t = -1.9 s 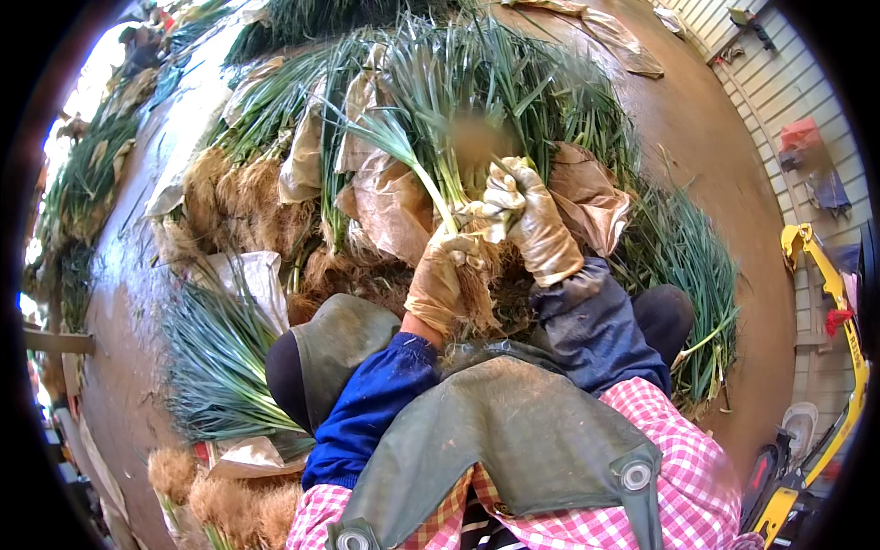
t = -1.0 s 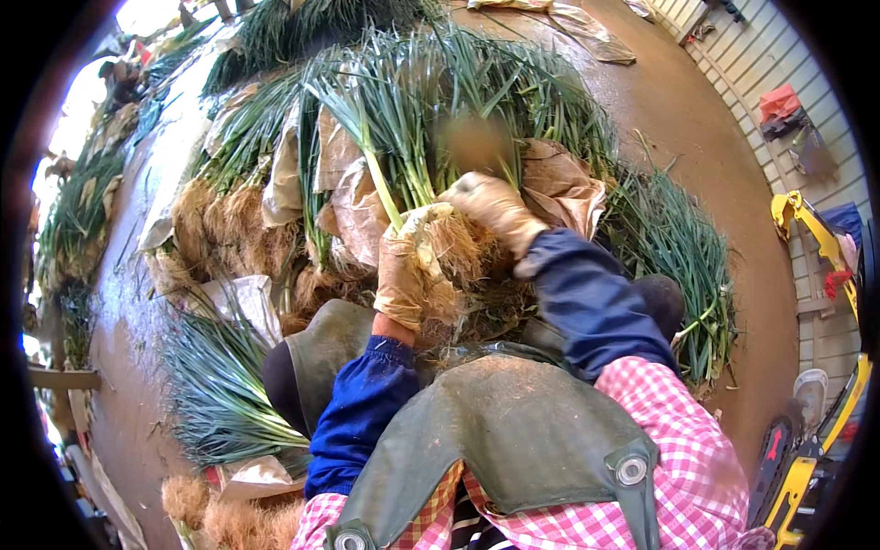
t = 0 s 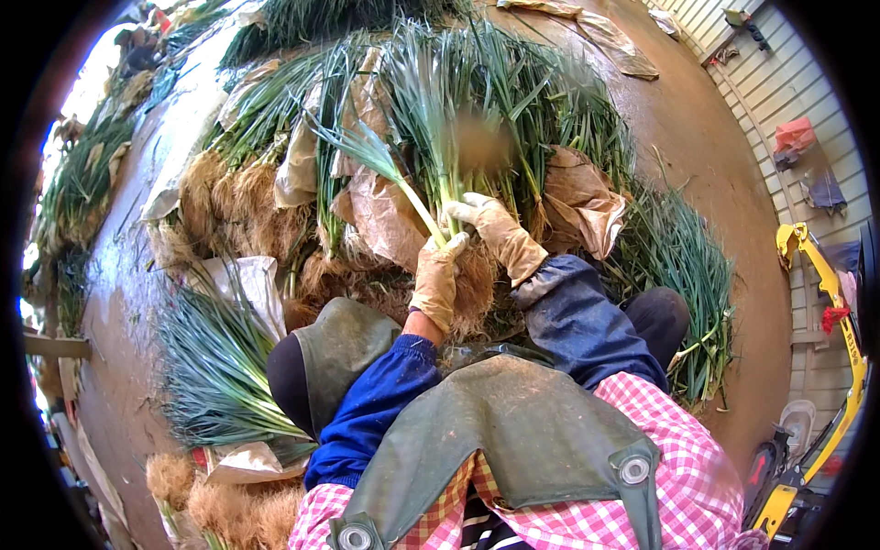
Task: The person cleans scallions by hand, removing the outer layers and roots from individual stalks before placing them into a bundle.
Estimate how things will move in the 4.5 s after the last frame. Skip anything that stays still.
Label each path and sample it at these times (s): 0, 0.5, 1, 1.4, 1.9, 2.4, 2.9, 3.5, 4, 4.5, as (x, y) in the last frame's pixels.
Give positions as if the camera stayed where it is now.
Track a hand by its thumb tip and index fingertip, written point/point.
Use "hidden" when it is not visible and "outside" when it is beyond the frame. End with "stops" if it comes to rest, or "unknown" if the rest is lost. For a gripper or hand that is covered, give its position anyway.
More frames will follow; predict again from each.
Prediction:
bunch of scallions: (432, 199) (432, 197) (416, 182) (422, 192) (400, 204) (410, 208) (407, 203) (431, 198) (391, 201) (377, 201)
left hand: (463, 234)/(461, 233) (454, 232)/(473, 219) (444, 238)/(462, 229) (453, 228)/(468, 224) (438, 226)/(443, 224) (449, 240)/(449, 237) (440, 230)/(443, 226) (482, 235)/(492, 233) (441, 224)/(449, 217) (422, 225)/(431, 217)
right hand: (451, 203)/(445, 208) (482, 164)/(471, 175) (443, 186)/(437, 190) (480, 223)/(466, 226) (535, 149)/(507, 145) (415, 183)/(430, 177) (437, 207)/(432, 204) (546, 222)/(548, 234) (718, 258)/(728, 251) (497, 205)/(490, 203)

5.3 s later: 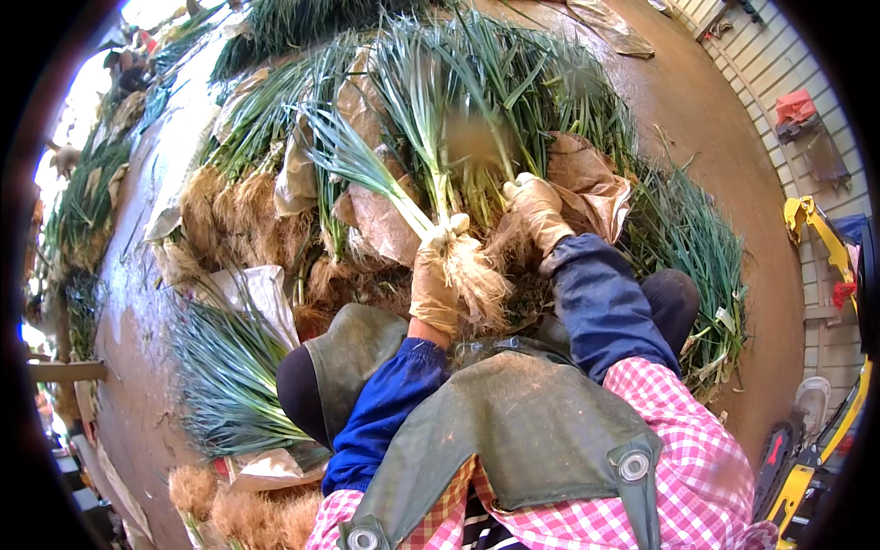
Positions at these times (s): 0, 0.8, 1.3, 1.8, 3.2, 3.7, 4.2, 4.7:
bunch of scallions: (406, 199) (406, 210) (387, 213) (429, 200) (417, 211) (427, 203) (437, 197) (422, 205)
left hand: (448, 231)/(464, 223) (443, 229)/(459, 227) (457, 233)/(462, 234) (475, 237)/(471, 232) (458, 228)/(462, 229) (477, 229)/(492, 227) (462, 236)/(473, 227) (469, 237)/(481, 236)
right hand: (499, 187)/(509, 189) (467, 222)/(457, 232) (518, 197)/(513, 220) (441, 172)/(456, 160) (545, 297)/(550, 313) (629, 235)/(629, 229) (509, 195)/(516, 196) (486, 244)/(488, 231)

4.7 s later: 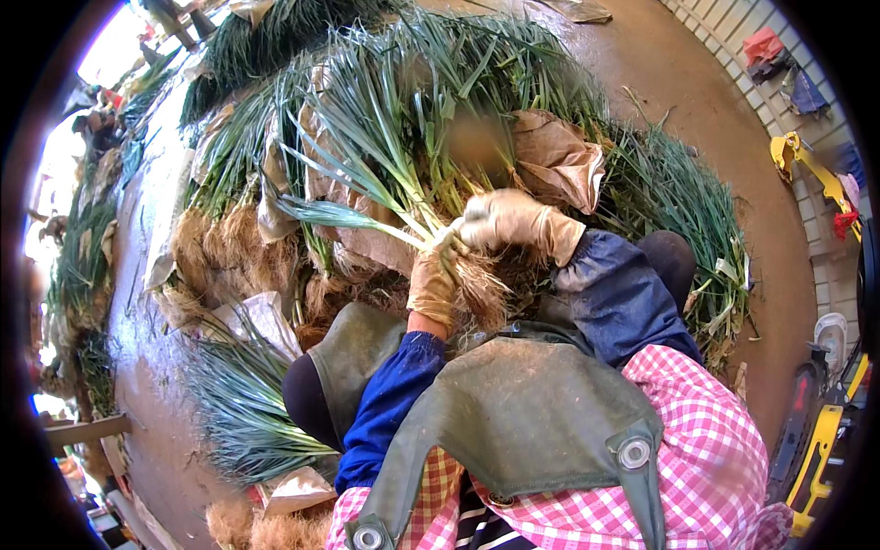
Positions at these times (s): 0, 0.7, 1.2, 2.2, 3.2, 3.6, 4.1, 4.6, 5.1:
bunch of scallions: (401, 206) (400, 209) (403, 207) (415, 211) (388, 228) (414, 200) (425, 206) (426, 200) (425, 197)
left hand: (451, 230)/(463, 226) (440, 233)/(449, 226) (446, 232)/(456, 231) (469, 227)/(474, 225) (434, 236)/(446, 235) (445, 236)/(457, 222) (460, 224)/(475, 219) (451, 219)/(465, 215) (465, 235)/(475, 234)
right hand: (467, 233)/(469, 221) (434, 210)/(438, 213) (475, 265)/(465, 275) (434, 188)/(442, 181) (489, 284)/(490, 292) (727, 233)/(733, 227) (470, 267)/(479, 274) (505, 254)/(509, 258) (478, 265)/(477, 269)

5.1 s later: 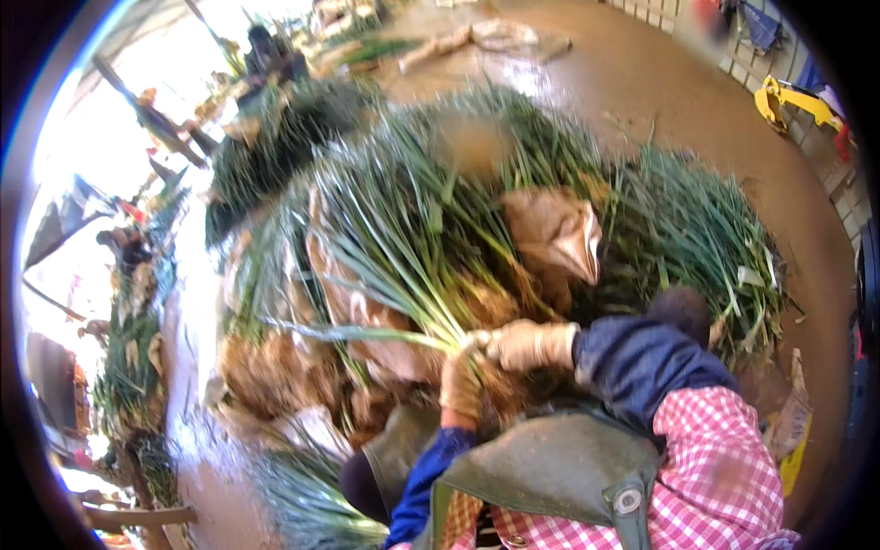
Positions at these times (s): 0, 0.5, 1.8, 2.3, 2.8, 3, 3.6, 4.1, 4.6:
bunch of scallions: (426, 313) (402, 312) (421, 304) (450, 287) (404, 300) (381, 331) (422, 340) (423, 347) (430, 342)
single scallion: hidden hidden (454, 239) (489, 249) (442, 261) (398, 297) (441, 301) (451, 303) (463, 306)
thin scallion: hidden hidden hidden (541, 217) (510, 214) (502, 217) hidden hidden hidden
left hand: (472, 340)/(481, 336) (452, 336)/(458, 332) (489, 324)/(493, 327) (498, 319)/(506, 317) (451, 334)/(466, 318) (422, 343)/(435, 322) (461, 359)/(470, 349) (474, 365)/(478, 350) (482, 362)/(484, 352)
right hand: (493, 362)/(492, 366) (511, 390)/(510, 391) (463, 301)/(480, 295) (531, 255)/(525, 258) (497, 247)/(500, 248) (518, 228)/(521, 229) (466, 299)/(465, 303) (444, 303)/(464, 293) (488, 314)/(486, 326)

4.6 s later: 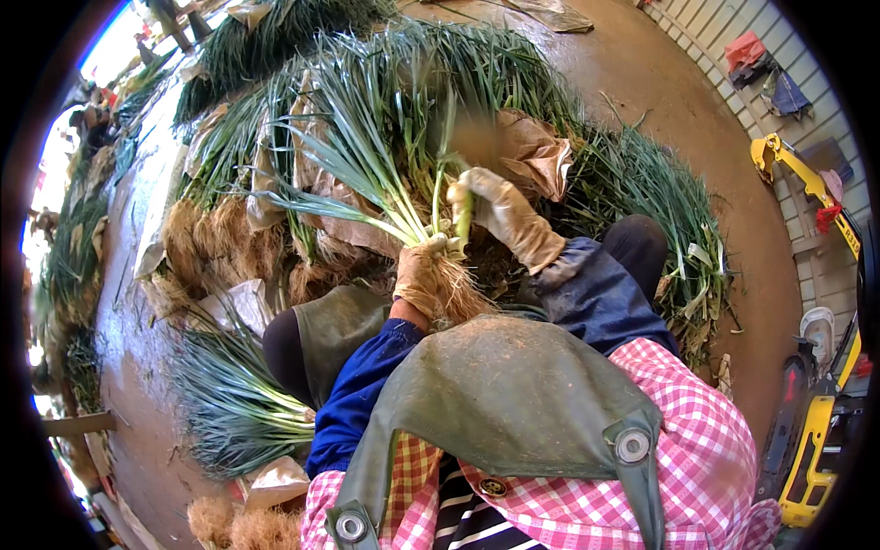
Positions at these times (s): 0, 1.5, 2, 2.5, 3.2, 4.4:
bunch of scallions: (397, 209) (391, 224) (401, 220) (386, 221) (390, 222) (414, 216)
left hand: (444, 238)/(446, 231) (433, 247)/(444, 247) (443, 251)/(445, 244) (420, 258)/(423, 251) (436, 256)/(443, 250) (467, 251)/(483, 245)
right hand: (471, 173)/(465, 186) (447, 232)/(448, 250) (435, 215)/(435, 234) (417, 259)/(422, 255) (435, 247)/(426, 255) (457, 277)/(447, 270)

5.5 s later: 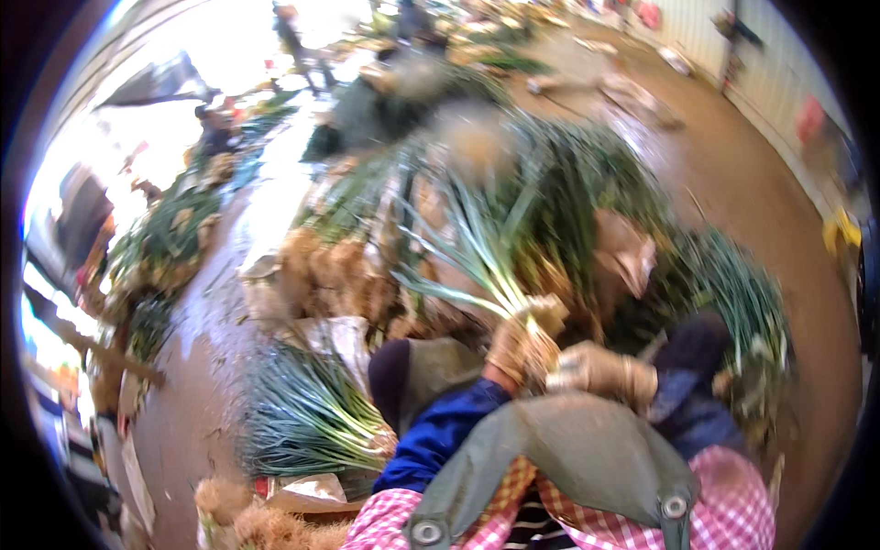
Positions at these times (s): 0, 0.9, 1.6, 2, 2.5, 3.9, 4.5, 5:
bunch of scallions: (498, 282) (504, 317) (476, 254) (491, 278) (495, 271) (495, 270) (487, 271) (493, 274)
single scallion: hidden hidden hidden hidden (554, 224) (539, 254) (528, 258) (537, 270)
left hand: (537, 307)/(544, 304) (525, 384)/(527, 379) (504, 285)/(504, 280) (521, 311)/(523, 310) (528, 305)/(538, 295) (528, 293)/(537, 285) (526, 301)/(539, 301) (524, 302)/(531, 310)
right hand: (555, 385)/(557, 378) (501, 230)/(485, 245) (550, 194)/(549, 190) (574, 278)/(583, 272) (545, 229)/(542, 234) (560, 284)/(554, 292) (559, 287)/(555, 301) (524, 318)/(531, 315)

